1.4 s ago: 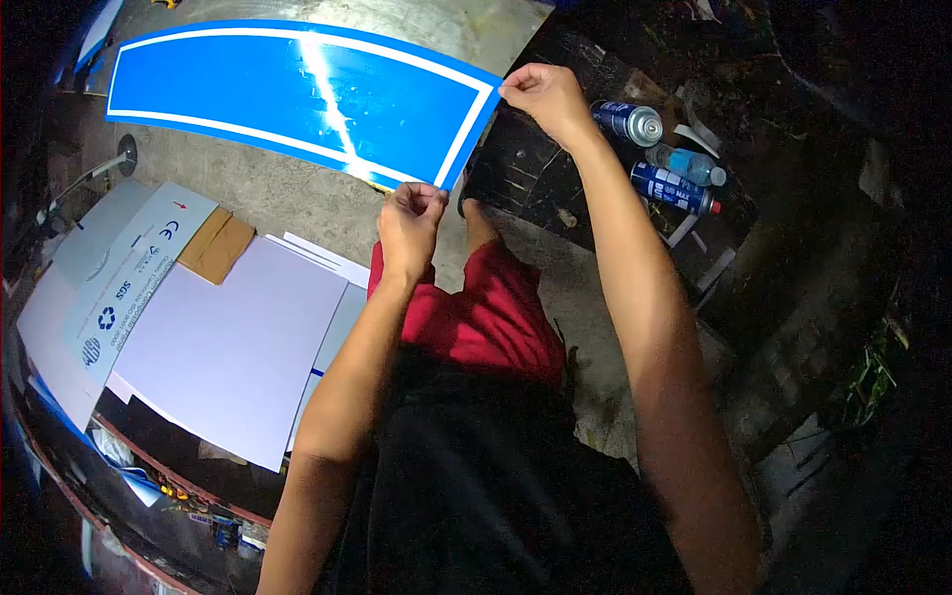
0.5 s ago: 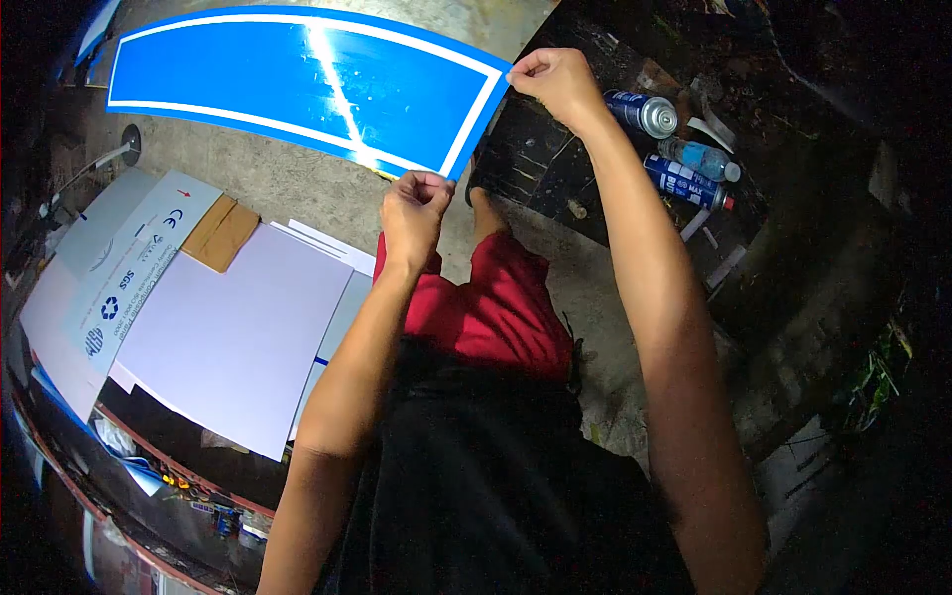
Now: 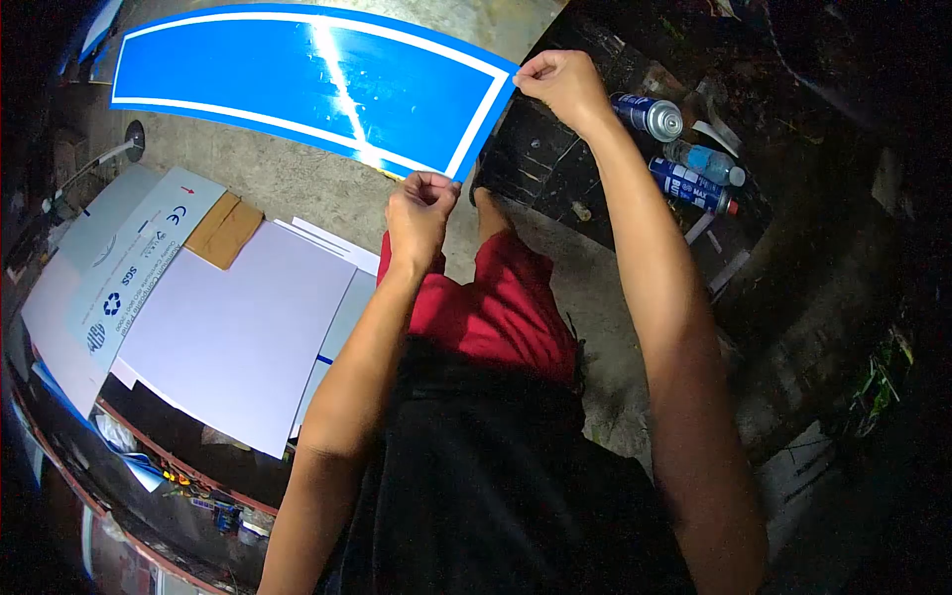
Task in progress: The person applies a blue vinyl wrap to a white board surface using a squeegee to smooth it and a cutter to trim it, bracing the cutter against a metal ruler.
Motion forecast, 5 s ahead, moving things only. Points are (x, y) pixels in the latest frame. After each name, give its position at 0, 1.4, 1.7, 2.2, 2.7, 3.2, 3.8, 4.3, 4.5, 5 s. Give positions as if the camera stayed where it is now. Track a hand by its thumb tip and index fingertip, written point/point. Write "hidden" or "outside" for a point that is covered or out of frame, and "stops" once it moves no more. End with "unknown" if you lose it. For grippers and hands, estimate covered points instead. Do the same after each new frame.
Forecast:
right hand: (514, 81)/(521, 76) (514, 78)/(523, 74) (526, 56)/(534, 53) (506, 74)/(522, 65) (505, 74)/(519, 69) stops

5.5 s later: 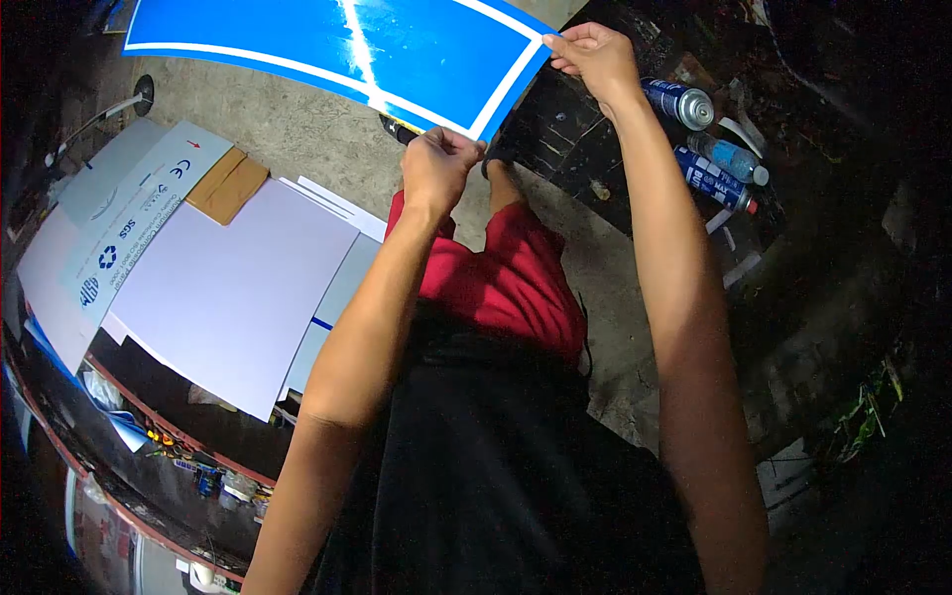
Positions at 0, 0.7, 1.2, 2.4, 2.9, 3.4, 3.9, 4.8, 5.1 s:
right hand: (541, 39)/(553, 40) (542, 38)/(553, 39) (546, 40)/(556, 40) (544, 39)/(555, 39) (543, 39)/(555, 40) (521, 67)/(531, 67) (509, 88)/(519, 87) (491, 114)/(500, 109) (489, 121)/(497, 115)

